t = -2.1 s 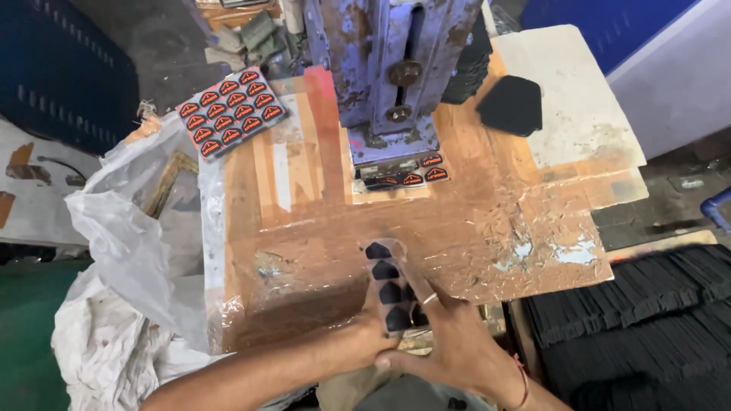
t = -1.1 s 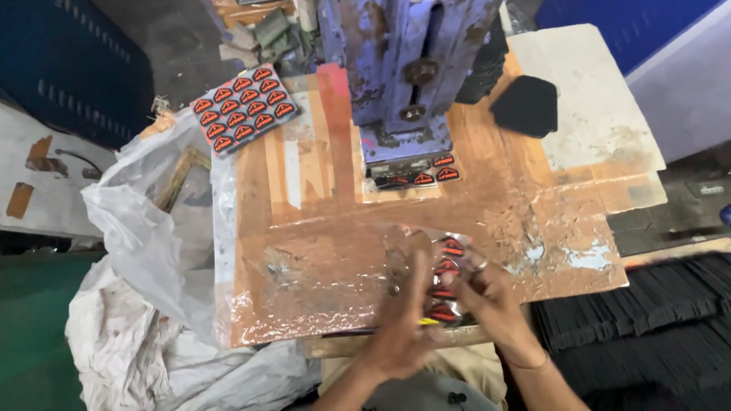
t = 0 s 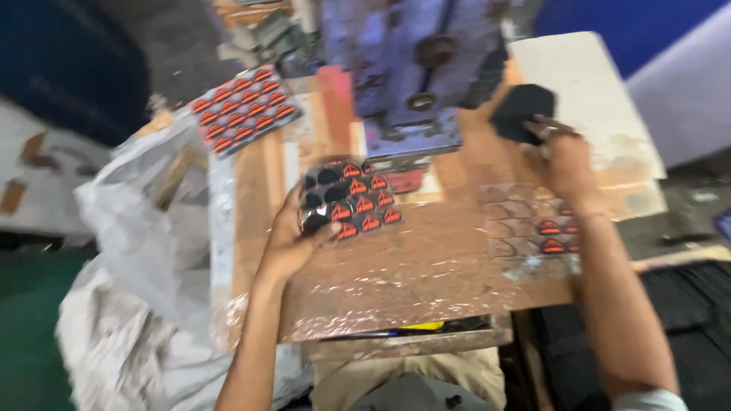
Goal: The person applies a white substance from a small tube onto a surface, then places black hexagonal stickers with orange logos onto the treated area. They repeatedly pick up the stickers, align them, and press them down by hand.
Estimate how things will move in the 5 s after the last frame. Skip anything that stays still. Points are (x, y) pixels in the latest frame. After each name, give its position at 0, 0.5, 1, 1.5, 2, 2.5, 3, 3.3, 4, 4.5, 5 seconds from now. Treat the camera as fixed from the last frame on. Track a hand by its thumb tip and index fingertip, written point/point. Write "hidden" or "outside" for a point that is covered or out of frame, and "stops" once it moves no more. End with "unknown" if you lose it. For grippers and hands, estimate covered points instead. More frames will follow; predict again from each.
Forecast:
clear sheet of orange logo stickers: (533, 220) (533, 220) (533, 220) (533, 220) (596, 248) (400, 209) (390, 206) (397, 179) (389, 183) stops
clear sheet of orange logo stickers: (352, 201) (308, 225) (277, 213) (277, 213) (277, 213) (277, 213) (277, 213) (277, 213) (277, 213) (277, 213) (217, 253)
black fabric patch: (337, 200) (294, 225) (263, 220) (263, 220) (263, 220) (263, 220) (263, 220) (263, 220) (263, 220) (263, 220) (201, 261)
black fabric patch: (523, 113) (413, 238) (395, 182) stops
left hand: (341, 222)/(311, 170) (292, 250)/(282, 223) (385, 214)/(370, 173) (395, 219)/(388, 182) (392, 221)/(384, 185) (395, 228)/(392, 193) (404, 237)/(387, 190) (406, 239)/(384, 187) (403, 234)/(378, 185) (388, 235)/(365, 186) (225, 271)/(194, 251)
right hand: (525, 147)/(530, 122) (448, 300)/(449, 262) (417, 227)/(418, 181) (417, 215)/(414, 182) (642, 264)/(641, 268) (442, 213)/(432, 185) (433, 204)/(434, 180) (432, 171)/(437, 167) (429, 185)/(430, 176) (441, 191)/(438, 187) (456, 263)/(458, 234)

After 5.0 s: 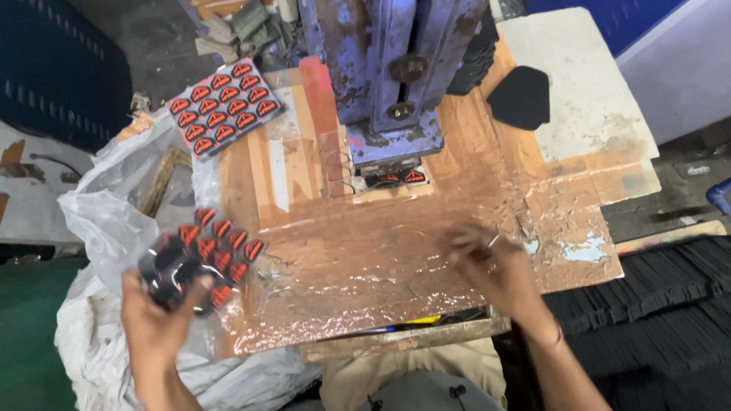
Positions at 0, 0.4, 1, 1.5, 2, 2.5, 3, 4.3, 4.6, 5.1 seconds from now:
clear sheet of orange logo stickers: (382, 177) (382, 177) (382, 177) (382, 177) (389, 175) (375, 180) (248, 230) stops
clear sheet of orange logo stickers: (203, 260) (365, 250) (429, 302) (518, 210) (539, 207) (535, 207) (535, 207) (587, 221) (478, 205) (396, 157)
black fabric patch: (186, 271) (351, 248) (335, 244) (187, 220) hidden hidden hidden hidden hidden hidden
black fabric patch: (388, 178) (388, 178) (388, 178) (388, 178) (387, 175) (355, 169) (250, 226) stops
black fabric patch: (520, 97) (520, 97) (520, 97) (520, 97) (520, 97) (515, 92) (399, 200) (384, 168) stops
left hand: (213, 279)/(179, 260) (359, 262)/(335, 230) (322, 260)/(307, 219) (179, 233)/(127, 234) (384, 176)/(336, 127) (368, 183)/(337, 134) (271, 241)/(206, 204) (383, 209)/(370, 176) stops
right hand: (451, 258)/(452, 228) (386, 258)/(390, 255) (444, 292)/(430, 284) (555, 220)/(563, 213) (574, 192)/(604, 164) (532, 118)/(531, 107) (411, 277)/(419, 220) (612, 229)/(637, 228) (513, 225)/(506, 217) (435, 141)/(431, 136)

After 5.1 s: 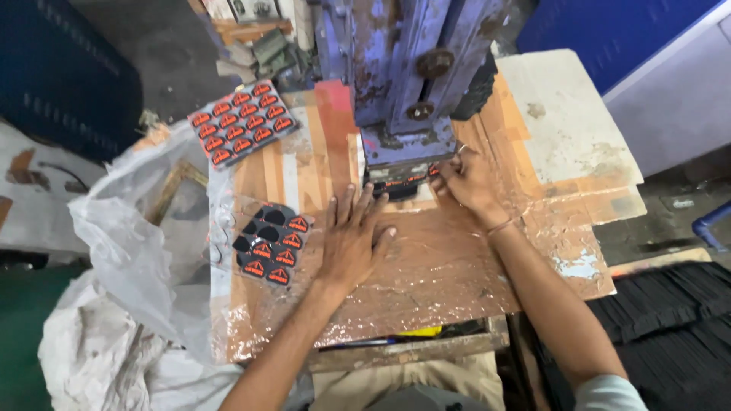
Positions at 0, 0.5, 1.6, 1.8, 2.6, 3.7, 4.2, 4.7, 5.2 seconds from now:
clear sheet of orange logo stickers: (258, 241) (258, 241) (308, 289) (388, 265) (484, 291) (533, 224) stops
clear sheet of orange logo stickers: (405, 178) (410, 180) (415, 182) (415, 182) (415, 182) (413, 184) (311, 232) (261, 225) (261, 225)
black fabric patch: (266, 239) (266, 239) (303, 283) (387, 249) (372, 240) hidden hidden hidden hidden
black fabric patch: (400, 190) (398, 191) (394, 195) (394, 195) (394, 195) (396, 197) (293, 249) (247, 245) (247, 245)
black fabric patch: hidden hidden hidden hidden hidden hidden (493, 78) (393, 194) (395, 191)
left hand: (391, 232)/(382, 195) (392, 231)/(375, 191) (318, 295)/(291, 273) (334, 270)/(297, 240) (405, 260)/(397, 245) (388, 194)/(366, 147) (290, 257)/(262, 225) (376, 226)/(359, 183) (388, 228)/(379, 193)
right hand: (442, 166)/(438, 161) (444, 168)/(438, 149) (406, 302)/(408, 249) (415, 265)/(414, 245) (507, 283)/(505, 285) (495, 125)/(515, 85) (512, 117)/(514, 108) (407, 250)/(411, 200) (411, 224)/(412, 187)

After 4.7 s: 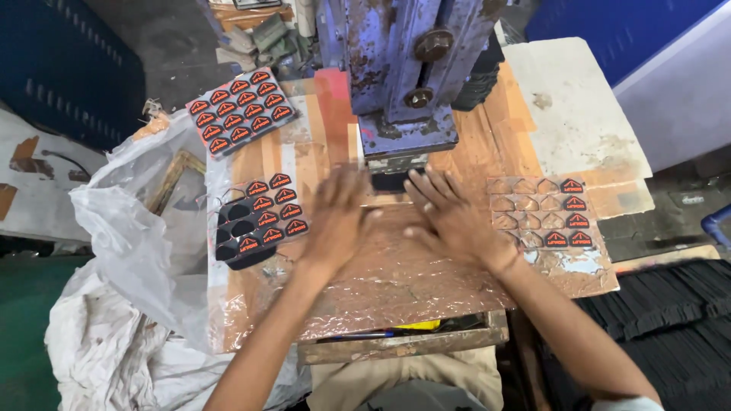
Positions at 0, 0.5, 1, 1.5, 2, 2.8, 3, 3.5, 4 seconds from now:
clear sheet of orange logo stickers: (538, 212) (538, 212) (582, 237) (366, 229) (386, 172) (373, 169) (373, 167) (366, 163) (366, 163)
clear sheet of orange logo stickers: (260, 215) (260, 215) (260, 215) (260, 215) (260, 215) (260, 215) (260, 215) (261, 210) (334, 258)
black fabric patch: (246, 234) (246, 234) (246, 234) (246, 234) (246, 234) (246, 234) (246, 234) (247, 224) (314, 275)
left hand: (374, 213)/(357, 169) (387, 216)/(377, 180) (386, 215)/(378, 183) (383, 222)/(378, 180) (388, 222)/(377, 184) (389, 219)/(372, 178) (390, 219)/(373, 177) (281, 232)/(231, 201) (314, 291)/(298, 260)
right hand: (406, 237)/(410, 186) (410, 211)/(411, 173) (631, 253)/(637, 248) (424, 230)/(413, 207) (430, 159)/(426, 164) (428, 159)/(425, 160) (427, 160)/(426, 160) (461, 202)/(454, 187) (391, 286)/(394, 231)

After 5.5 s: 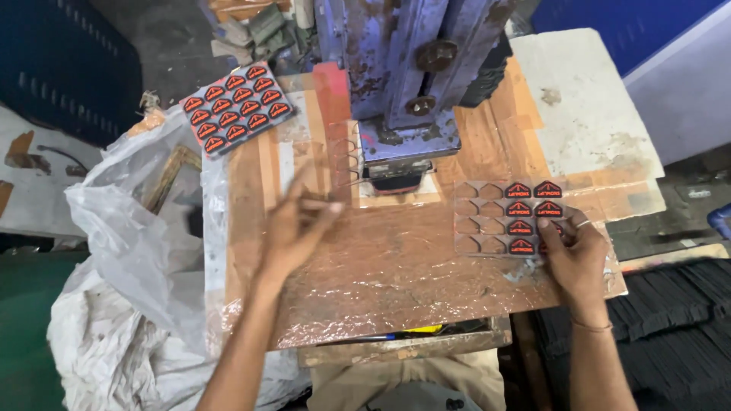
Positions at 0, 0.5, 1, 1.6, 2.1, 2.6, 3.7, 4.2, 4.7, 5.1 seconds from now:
clear sheet of orange logo stickers: (368, 167) (370, 169) (283, 230) (236, 227) (236, 227) (236, 227) (236, 227) (236, 227) (236, 227) (221, 280)
clear sheet of orange logo stickers: (508, 218) (529, 224) (529, 224) (529, 224) (529, 224) (543, 221) (388, 208) stops
black fabric patch: (396, 180) (389, 183) (280, 245) (235, 240) (235, 240) (235, 240) (235, 240) (235, 240) (235, 240) (208, 300)
black fabric patch: hidden hidden (498, 60) (387, 189) (392, 181) (391, 182) (395, 191) stops
left hand: (334, 206)/(305, 166) (389, 182)/(362, 134) (288, 255)/(265, 221) (371, 217)/(346, 172) (387, 222)/(377, 186) (385, 226)/(375, 188) (376, 232)/(377, 188) (378, 229)/(380, 191) (324, 233)/(287, 185) (227, 301)/(202, 291)
right hand: (543, 221)/(547, 211) (507, 134)/(532, 93) (502, 88)/(509, 82) (398, 239)/(408, 188) (406, 221)/(411, 180) (566, 230)/(610, 215) (432, 210)/(435, 177) (432, 210)/(436, 176) (445, 237)/(447, 202) (429, 294)/(429, 254)

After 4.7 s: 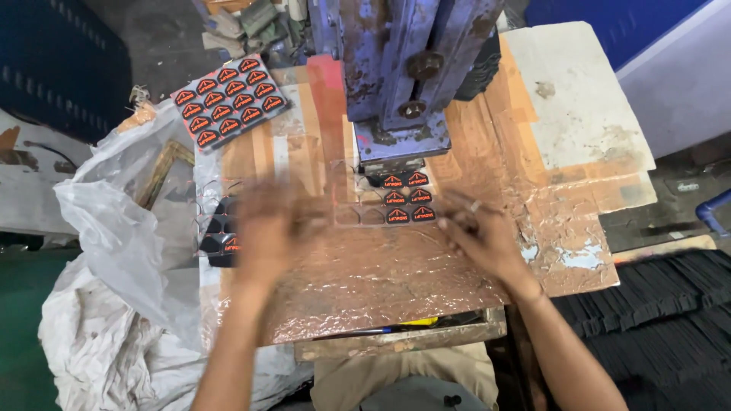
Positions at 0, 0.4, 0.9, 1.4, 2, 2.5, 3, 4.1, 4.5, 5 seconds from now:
clear sheet of orange logo stickers: (219, 219) (217, 272) (354, 245) (440, 360) (496, 204) (531, 207) (531, 207) (531, 207) (531, 207) (549, 209)
clear sheet of orange logo stickers: (385, 196) (385, 196) (385, 196) (385, 196) (385, 196) (394, 192) (291, 256) (255, 242) stops
black fabric patch: (222, 234) (205, 292) (357, 240) (365, 236) (162, 206) hidden hidden hidden hidden hidden
black fabric patch: (388, 178) (388, 178) (388, 178) (388, 178) (388, 178) (383, 164) (273, 208) (252, 200) stops
left hand: (321, 224)/(283, 176) (225, 292)/(199, 283) (317, 215)/(313, 189) (376, 220)/(372, 230) (270, 194)/(243, 161) (395, 168)/(380, 122) (284, 241)/(280, 212) (381, 214)/(371, 175) stops
right hand: (443, 226)/(445, 191) (427, 283)/(427, 243) (393, 235)/(389, 224) (461, 340)/(447, 319) (536, 213)/(542, 196) (548, 166)/(567, 139) (477, 62)/(480, 51) (405, 215)/(408, 167) (408, 208)/(404, 171) (566, 219)/(599, 212)

